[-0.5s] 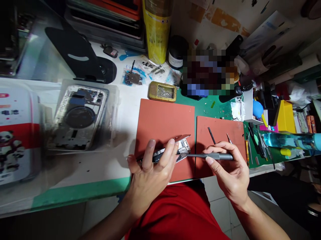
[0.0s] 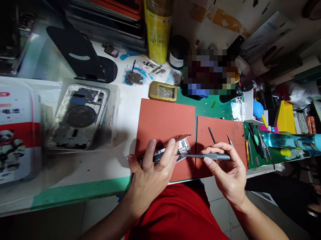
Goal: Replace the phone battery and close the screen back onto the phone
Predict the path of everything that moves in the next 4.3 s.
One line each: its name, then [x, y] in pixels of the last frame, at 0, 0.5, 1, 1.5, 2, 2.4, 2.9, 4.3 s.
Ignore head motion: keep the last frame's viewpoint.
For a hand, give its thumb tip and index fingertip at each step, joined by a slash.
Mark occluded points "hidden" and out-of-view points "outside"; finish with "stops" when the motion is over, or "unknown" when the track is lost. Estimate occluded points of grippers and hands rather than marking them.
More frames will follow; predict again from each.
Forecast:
gray precision screwdriver: [209, 156] [208, 156] [202, 152] [201, 150] [198, 148] [191, 144] [190, 146] [224, 151]
left hand: [174, 157]/[180, 145] [173, 157]/[180, 146] [175, 157]/[178, 147] [175, 158]/[179, 150] [170, 159]/[175, 153] [168, 160]/[171, 159] [168, 159]/[171, 161] [172, 157]/[176, 151]
right hand: [207, 159]/[213, 148] [208, 159]/[213, 147] [198, 156]/[199, 143] [196, 153]/[195, 142] [190, 150]/[185, 142] [186, 145]/[181, 144] [185, 147]/[181, 147] [216, 150]/[220, 140]

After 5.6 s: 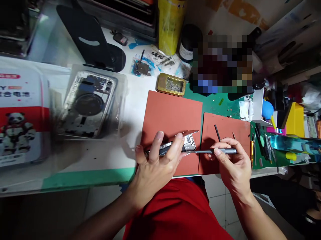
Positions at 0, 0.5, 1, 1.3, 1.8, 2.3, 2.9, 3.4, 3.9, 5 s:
gray precision screwdriver: [212, 151] [211, 150] [213, 150] [212, 149] [212, 149] [213, 150] [213, 151] [213, 152] [216, 151] [205, 148]
left hand: [179, 153]/[184, 141] [177, 153]/[184, 142] [172, 156]/[186, 148] [177, 160]/[188, 147] [173, 158]/[189, 147] [175, 158]/[190, 147] [178, 153]/[185, 141] [178, 152]/[184, 140] [178, 152]/[185, 140] [172, 154]/[178, 150]
right hand: [215, 150]/[221, 142] [212, 151]/[218, 142] [212, 152]/[220, 141] [211, 152]/[219, 141] [211, 152]/[219, 141] [211, 154]/[219, 142] [212, 154]/[219, 143] [214, 154]/[221, 144] [213, 155]/[220, 143] [199, 150]/[194, 143]

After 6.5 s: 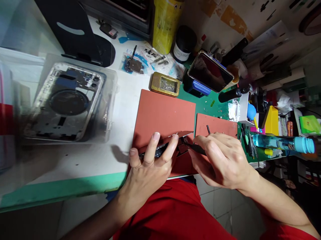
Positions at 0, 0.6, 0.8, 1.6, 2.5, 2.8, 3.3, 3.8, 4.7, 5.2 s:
gray precision screwdriver: [198, 148] [199, 149] [199, 147] [231, 134] [220, 130] [208, 153] [205, 152] stops
left hand: [167, 157]/[168, 156] [167, 157]/[171, 156] [168, 156]/[171, 155] [173, 153]/[178, 143] [175, 153]/[179, 143] [175, 154]/[178, 141] [175, 154]/[179, 141] [173, 154]/[178, 140] stops
right hand: [195, 151]/[191, 146] [197, 148]/[191, 147] [194, 145]/[191, 143] [229, 137]/[238, 127] [223, 131]/[231, 125] [210, 153]/[216, 144] [208, 154]/[213, 145] stops

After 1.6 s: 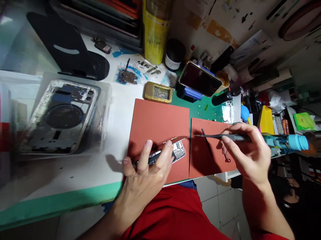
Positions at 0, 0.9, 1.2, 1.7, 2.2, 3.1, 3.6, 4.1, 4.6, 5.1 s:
gray precision screwdriver: [223, 137] [213, 134] [204, 157] [200, 156] stops
right hand: [221, 140]/[228, 130] [216, 135]/[224, 128] [205, 157]/[211, 147] [203, 158]/[208, 148] [203, 159]/[208, 148] [201, 159]/[207, 149] [202, 160]/[208, 149] [201, 158]/[206, 148] stops

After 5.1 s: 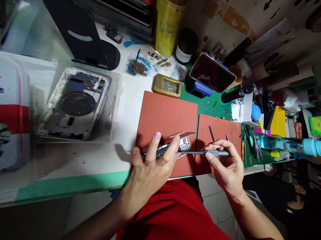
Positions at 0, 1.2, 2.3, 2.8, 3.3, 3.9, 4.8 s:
right hand: [208, 154]/[214, 145] [205, 146]/[214, 142] [209, 147]/[219, 143] [206, 148]/[210, 143] [207, 148]/[210, 143] [207, 148]/[210, 144] [206, 146]/[209, 144]

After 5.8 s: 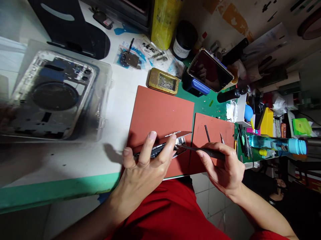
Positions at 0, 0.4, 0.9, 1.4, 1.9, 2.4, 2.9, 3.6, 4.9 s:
gray precision screwdriver: [206, 152] [200, 155] [192, 155] [197, 153] [197, 157] [194, 155] [211, 147] [208, 142] [198, 143]
left hand: [169, 156]/[176, 144] [167, 155]/[172, 144] [159, 157]/[172, 146] [159, 155]/[181, 141] [160, 155]/[180, 141] [158, 156]/[178, 144] [171, 152]/[175, 142] [171, 152]/[175, 141] [163, 155]/[171, 154]
right hand: [201, 152]/[207, 145] [196, 159]/[192, 154] [192, 158]/[183, 155] [188, 154]/[188, 150] [191, 157]/[188, 155] [189, 152]/[188, 157] [202, 142]/[206, 143] [198, 138]/[202, 139] [193, 143]/[189, 139]

